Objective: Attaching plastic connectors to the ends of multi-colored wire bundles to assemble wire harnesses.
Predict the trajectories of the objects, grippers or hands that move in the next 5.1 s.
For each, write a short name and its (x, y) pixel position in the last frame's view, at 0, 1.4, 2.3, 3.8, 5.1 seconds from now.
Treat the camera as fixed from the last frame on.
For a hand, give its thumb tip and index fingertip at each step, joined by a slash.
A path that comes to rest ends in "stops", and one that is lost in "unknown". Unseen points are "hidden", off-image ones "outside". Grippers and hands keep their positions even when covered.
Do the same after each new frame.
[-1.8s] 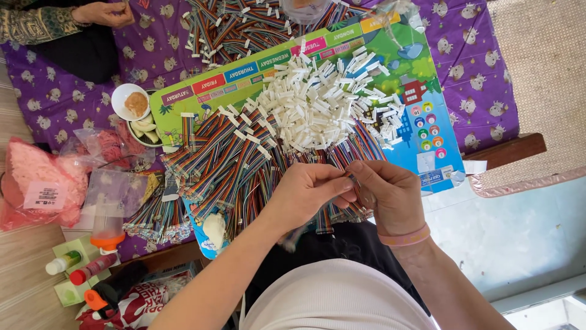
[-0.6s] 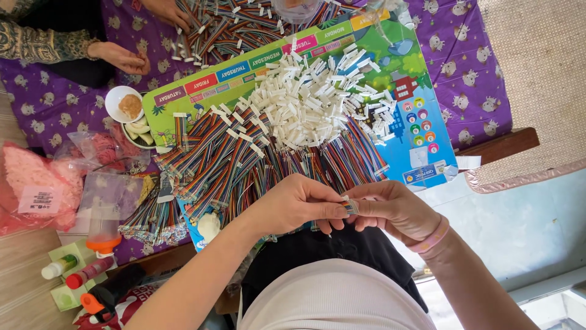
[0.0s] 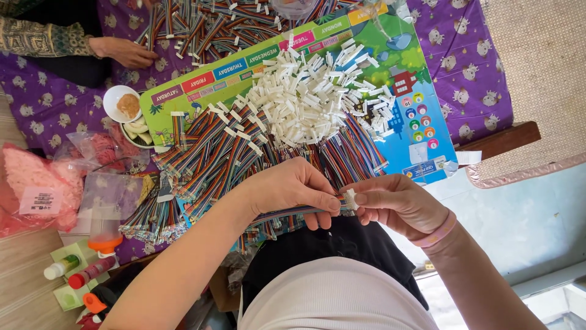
multi-colored wire bundle: (298, 212) (293, 206) (305, 210) (329, 204) (296, 190)
white plastic connector: (352, 198) (348, 199) (345, 198) (339, 196) (347, 189)
left hand: (339, 210)/(339, 214) (335, 206)/(334, 211) (334, 208)/(334, 215) (325, 203)/(330, 214) (330, 191)/(323, 195)
right hand: (362, 200)/(347, 188) (353, 200)/(342, 195) (352, 201)/(341, 190) (338, 201)/(339, 198) (349, 190)/(343, 187)

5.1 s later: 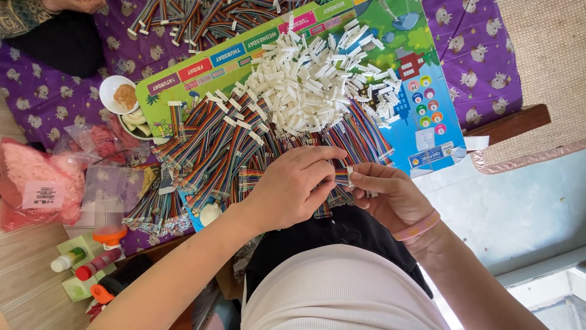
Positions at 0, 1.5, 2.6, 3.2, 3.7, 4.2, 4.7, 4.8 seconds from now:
multi-colored wire bundle: hidden (364, 126) (319, 202) (316, 204) (306, 206) (302, 193) (299, 211) (297, 215)
white plastic connector: hidden hidden hidden hidden hidden (365, 164) (353, 186) (350, 190)
left hand: (333, 180)/(325, 184) (365, 164)/(369, 160) (356, 166)/(361, 170) (349, 171)/(357, 171) (346, 169)/(350, 172) (332, 165)/(339, 171) (342, 197)/(344, 201) (341, 203)/(342, 209)
right hand: (352, 179)/(346, 175) (360, 178)/(356, 186) (353, 143)/(347, 149) (349, 149)/(343, 157) (347, 151)/(339, 158) (363, 172)/(353, 151) (350, 200)/(341, 187) (349, 202)/(339, 180)

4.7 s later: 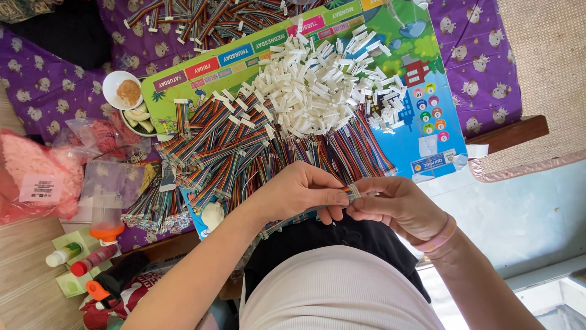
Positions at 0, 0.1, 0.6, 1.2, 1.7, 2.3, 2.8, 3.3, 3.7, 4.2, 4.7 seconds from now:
multi-colored wire bundle: (305, 214) (303, 217) (307, 220) (301, 208) (300, 203) (299, 205) (298, 204) (299, 206) (306, 209) (303, 217) (331, 206)
white plastic connector: (358, 190) (356, 194) (354, 193) (359, 197) (357, 193) (358, 197) (355, 198) (356, 196) (354, 196) (348, 200) (340, 201)
left hand: (349, 201)/(351, 205) (348, 207)/(349, 213) (350, 218)/(354, 219) (346, 208)/(346, 214) (343, 204)/(341, 211) (344, 205)/(344, 211) (341, 206)/(343, 214) (340, 202)/(343, 211) (340, 205)/(343, 213) (342, 211)/(342, 220) (334, 210)/(330, 220)
right hand: (356, 204)/(346, 191) (354, 206)/(345, 184) (357, 202)/(346, 186) (366, 202)/(355, 190) (364, 198)/(353, 187) (364, 198)/(351, 188) (363, 201)/(352, 191) (363, 200)/(352, 191) (359, 198)/(350, 192) (347, 208)/(348, 200) (343, 206)/(342, 201)

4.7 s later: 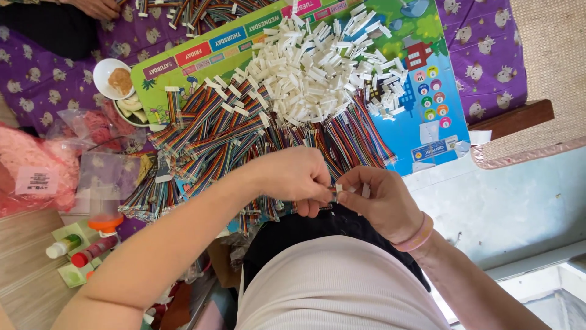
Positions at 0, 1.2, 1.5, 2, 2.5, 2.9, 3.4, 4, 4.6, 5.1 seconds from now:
multi-colored wire bundle: (330, 195) (217, 130) hidden hidden hidden hidden hidden hidden hidden hidden
multi-colored wire bundle: hidden hidden hidden (367, 139) (377, 116) (364, 119) (338, 147) (332, 195) (324, 195) (322, 198)
left hand: (333, 199)/(328, 210) (243, 115)/(231, 92) (301, 137)/(299, 121) (373, 147)/(388, 145) (386, 166)/(387, 170) (373, 165)/(379, 161) (323, 95)/(333, 90) (361, 165)/(367, 168) (355, 168)/(360, 171) (353, 165)/(358, 165)
right hand: (342, 195)/(341, 191) (387, 157)/(398, 158) (386, 158)/(392, 154) (382, 163)/(384, 163) (373, 177)/(367, 189) (368, 179)/(365, 194) (356, 196)/(350, 207) (362, 142)/(358, 144) (364, 141)/(352, 145) (353, 140)/(345, 148)

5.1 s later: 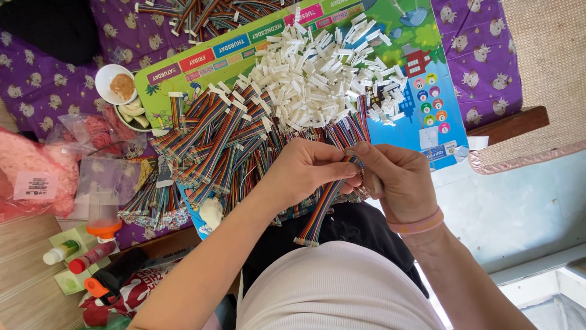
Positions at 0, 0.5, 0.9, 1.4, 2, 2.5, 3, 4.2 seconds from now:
multi-colored wire bundle: (325, 202) (321, 204) (314, 176) (308, 202) (312, 209) (307, 197) (304, 198) (301, 201)
white plastic connector: hidden hidden (366, 146) (362, 162) (358, 181) (364, 185) (363, 187) (359, 190)
left hand: (355, 169)/(361, 169) (350, 167)/(357, 172) (338, 139)/(346, 142) (351, 191)/(357, 196) (363, 205)/(364, 208) (356, 200)/(355, 204) (353, 199)/(352, 203) (348, 201)/(349, 206)
right hand: (356, 144)/(347, 152) (351, 143)/(344, 149) (382, 159)/(371, 126) (360, 190)/(351, 180) (367, 190)/(355, 180) (374, 186)/(359, 178) (374, 188)/(358, 180) (368, 193)/(354, 185)

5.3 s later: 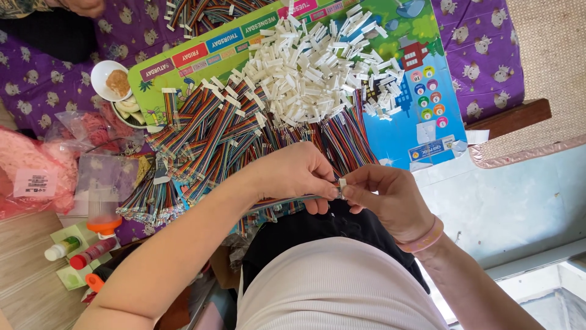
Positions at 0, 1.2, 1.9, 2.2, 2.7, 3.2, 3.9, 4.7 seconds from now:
multi-colored wire bundle: (291, 200) (314, 176) (224, 122) hidden hidden hidden hidden hidden
multi-colored wire bundle: hidden hidden hidden hidden (339, 142) (322, 95) (320, 109) (321, 187)
white plastic connector: (342, 185) (334, 168) (244, 105) hidden hidden hidden hidden hidden
handful of white plastic connectors: hidden hidden hidden (365, 90) (408, 88) (373, 169) (368, 170) hidden
left hand: (335, 196)/(337, 202) (322, 174)/(324, 188) (246, 113)/(244, 100) (315, 144)/(319, 139) (358, 155)/(364, 152) (333, 154)/(349, 141) (347, 134)/(351, 131) (356, 150)/(358, 156)
right hand: (340, 189)/(341, 184) (335, 172)/(334, 170) (360, 92)/(372, 83) (358, 87)/(367, 88) (414, 56)/(401, 67) (350, 146)/(346, 158) (339, 165)/(344, 179) (359, 133)/(352, 137)

